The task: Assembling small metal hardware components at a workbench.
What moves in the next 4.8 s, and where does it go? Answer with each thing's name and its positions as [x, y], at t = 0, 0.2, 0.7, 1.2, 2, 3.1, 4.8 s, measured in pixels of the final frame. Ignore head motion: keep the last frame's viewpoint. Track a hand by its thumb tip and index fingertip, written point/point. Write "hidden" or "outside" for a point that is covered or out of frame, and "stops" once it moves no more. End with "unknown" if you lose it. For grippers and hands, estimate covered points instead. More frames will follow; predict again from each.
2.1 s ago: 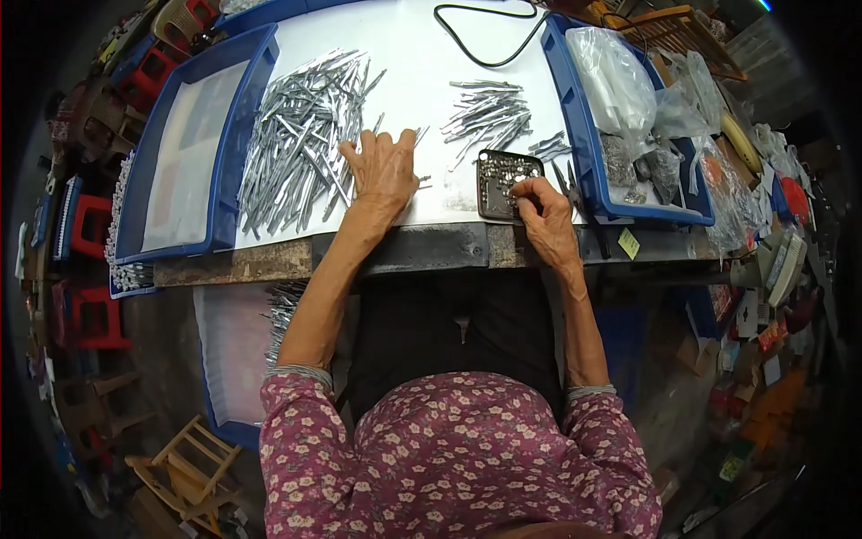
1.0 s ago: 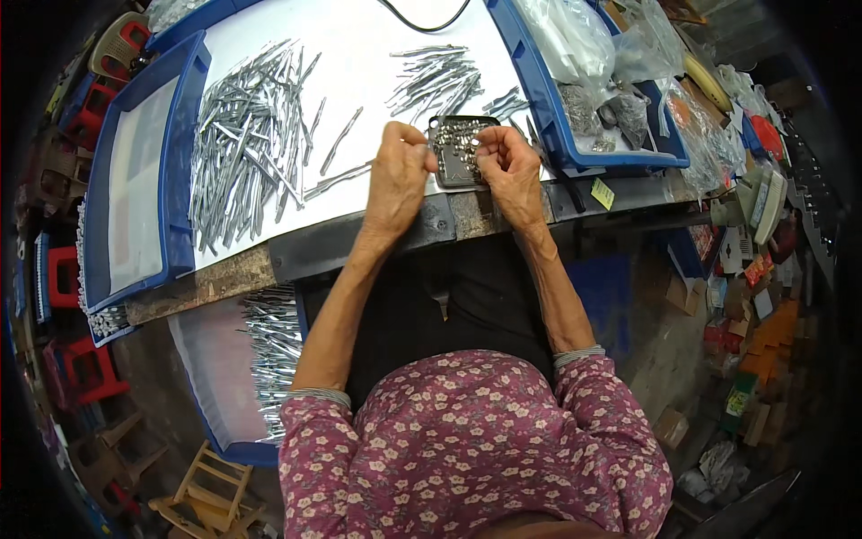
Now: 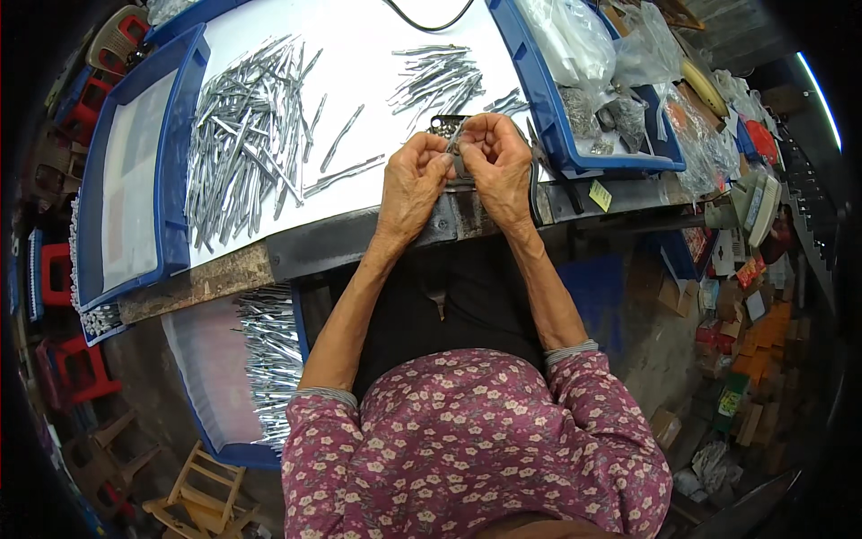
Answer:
thin silver metal strip: [453, 140] [453, 139] [451, 140] [448, 143] [445, 142] [442, 136] [435, 135]
left hand: [448, 155]/[452, 155] [446, 154]/[450, 154] [444, 156]/[446, 157] [440, 154]/[439, 153] [438, 152]/[442, 157] [435, 150]/[438, 152] [426, 149]/[428, 153]

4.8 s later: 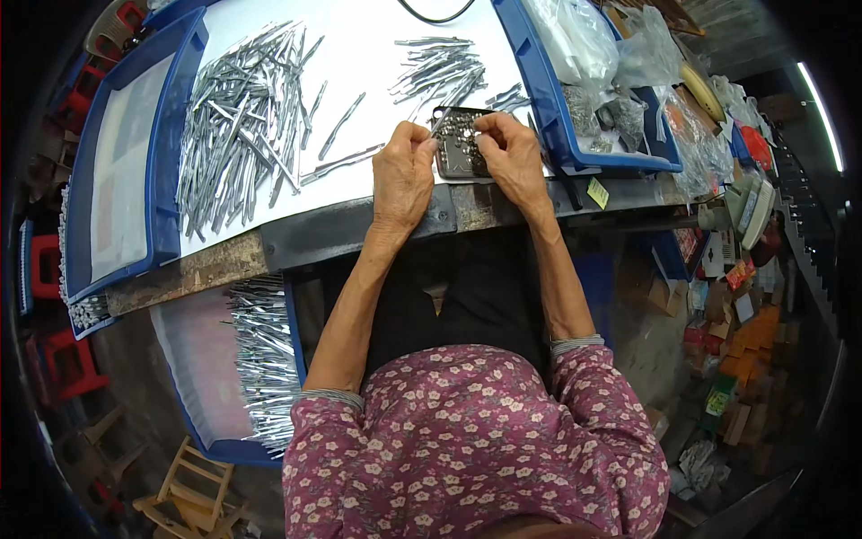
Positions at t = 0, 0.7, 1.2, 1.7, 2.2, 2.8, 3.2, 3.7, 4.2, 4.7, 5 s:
left hand: [428, 139]/[430, 143] [430, 141]/[436, 144] [432, 141]/[437, 136] [424, 133]/[430, 130] [424, 137]/[427, 134] [424, 137]/[427, 133] [424, 137]/[427, 132] [429, 137]/[431, 134] [428, 135]/[436, 129] [428, 129]/[434, 125] [436, 128]/[443, 126]
right hand: [482, 135]/[480, 126] [459, 139]/[465, 135] [463, 137]/[464, 137] [440, 133]/[440, 126] [438, 139]/[436, 133] [438, 137]/[435, 134] [441, 138]/[438, 132] [446, 134]/[452, 126] [448, 131]/[453, 115] [445, 124]/[445, 117] [458, 118]/[454, 113]

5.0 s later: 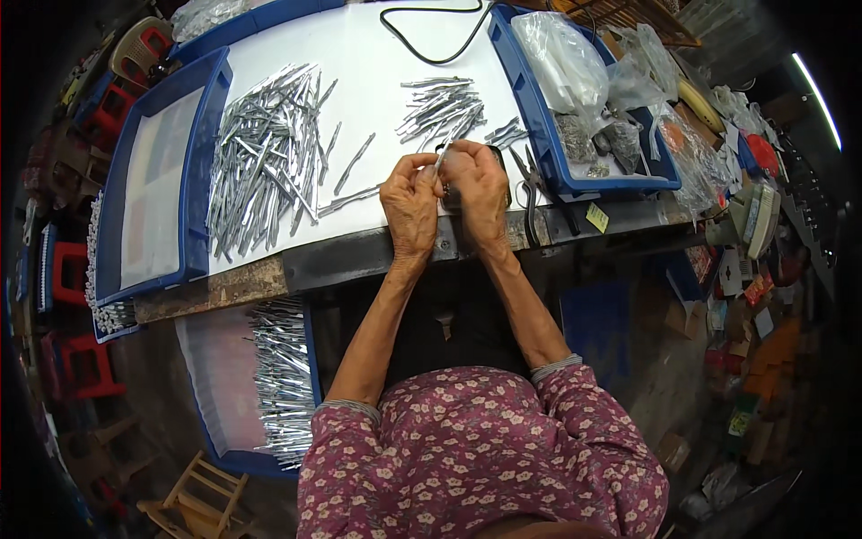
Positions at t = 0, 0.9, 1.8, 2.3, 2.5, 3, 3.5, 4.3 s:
thin silver metal strip: [354, 163] [354, 163] [354, 163] [354, 163] [354, 163] [368, 147] [371, 146] [388, 139]
left hand: [436, 164]/[443, 162] [443, 170]/[447, 167] [440, 112]/[447, 102] [463, 130]/[467, 103] [408, 132]/[408, 111] [356, 158]/[351, 150] [353, 160]/[350, 149] [370, 146]/[371, 149]
right hand: [455, 154]/[453, 149] [452, 157]/[461, 141] [481, 163]/[480, 149] [428, 186]/[418, 163] [408, 231]/[393, 217] [486, 180]/[483, 175] [470, 194]/[475, 190] [456, 188]/[467, 188]

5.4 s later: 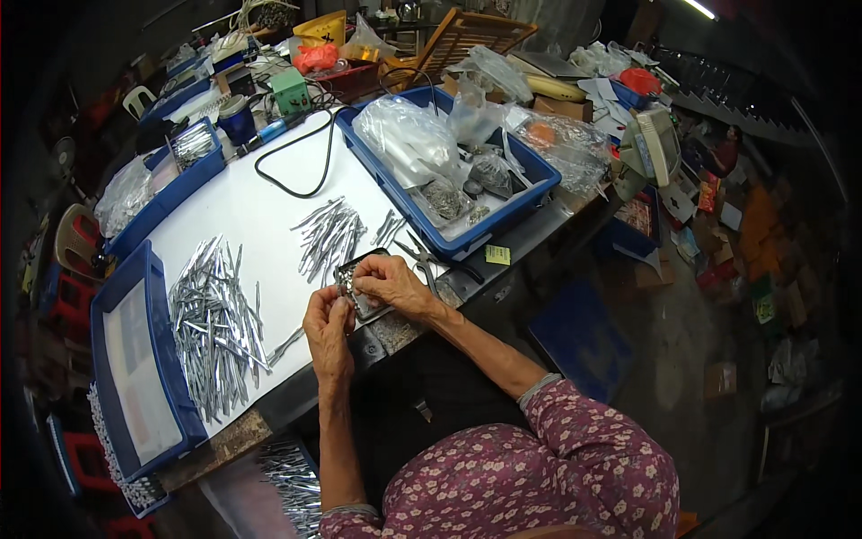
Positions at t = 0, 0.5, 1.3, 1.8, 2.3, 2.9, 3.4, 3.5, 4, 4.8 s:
thin silver metal strip: hidden [345, 288] [338, 282] [345, 281] [340, 284] [349, 287] [350, 287] [350, 287] [345, 291] [324, 298]

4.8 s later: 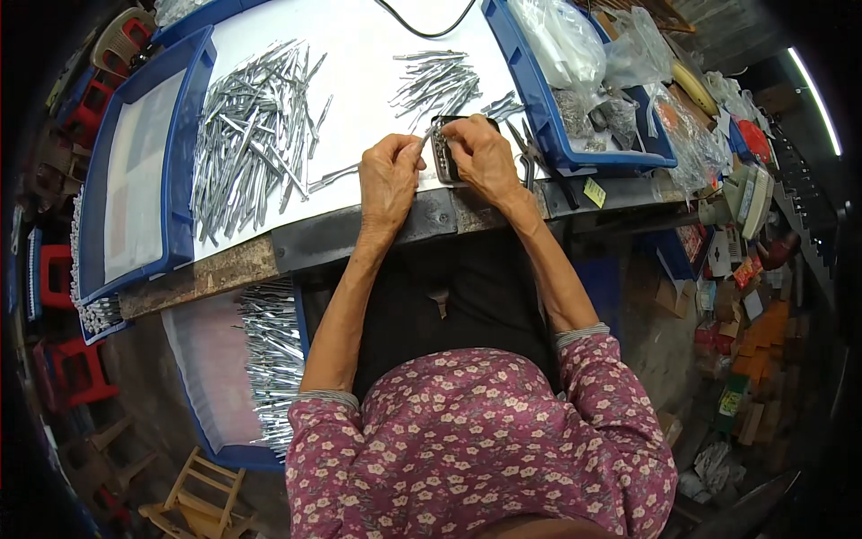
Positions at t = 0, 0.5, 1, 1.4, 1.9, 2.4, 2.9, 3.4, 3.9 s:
thin silver metal strip: [427, 136] [427, 137] [435, 139] [432, 135] [430, 155] [421, 155] [412, 156] [465, 163] [460, 172]
left hand: [417, 145]/[424, 150] [421, 150]/[423, 146] [423, 154]/[427, 148] [422, 149]/[426, 148] [416, 171]/[422, 167] [410, 167]/[418, 164] [409, 160]/[412, 157] [457, 171]/[458, 161] [455, 177]/[457, 170]
right hand: [457, 140]/[453, 131] [460, 144]/[459, 135] [455, 142]/[457, 138] [458, 148]/[462, 140] [450, 162]/[453, 154] [457, 146]/[459, 139] [445, 160]/[446, 153] [478, 164]/[477, 160] [471, 174]/[472, 170]

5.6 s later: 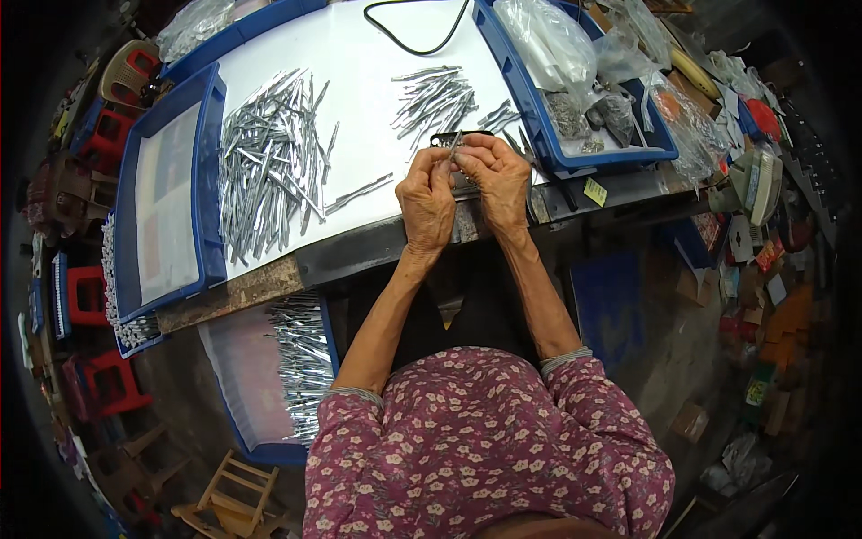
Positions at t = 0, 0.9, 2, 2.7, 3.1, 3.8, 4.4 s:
thin silver metal strip: [454, 147] [450, 149] [446, 153] [450, 175] hidden hidden hidden
left hand: [446, 161]/[451, 158] [447, 158]/[449, 157] [437, 168]/[438, 163] [451, 176]/[454, 174] [436, 142]/[438, 144] [388, 132]/[400, 116] [368, 188]/[360, 174]
right hand: [461, 156]/[465, 141] [457, 156]/[458, 147] [450, 151]/[442, 152] [463, 158]/[468, 140] [474, 152]/[471, 138] [488, 179]/[485, 170] [461, 181]/[462, 176]

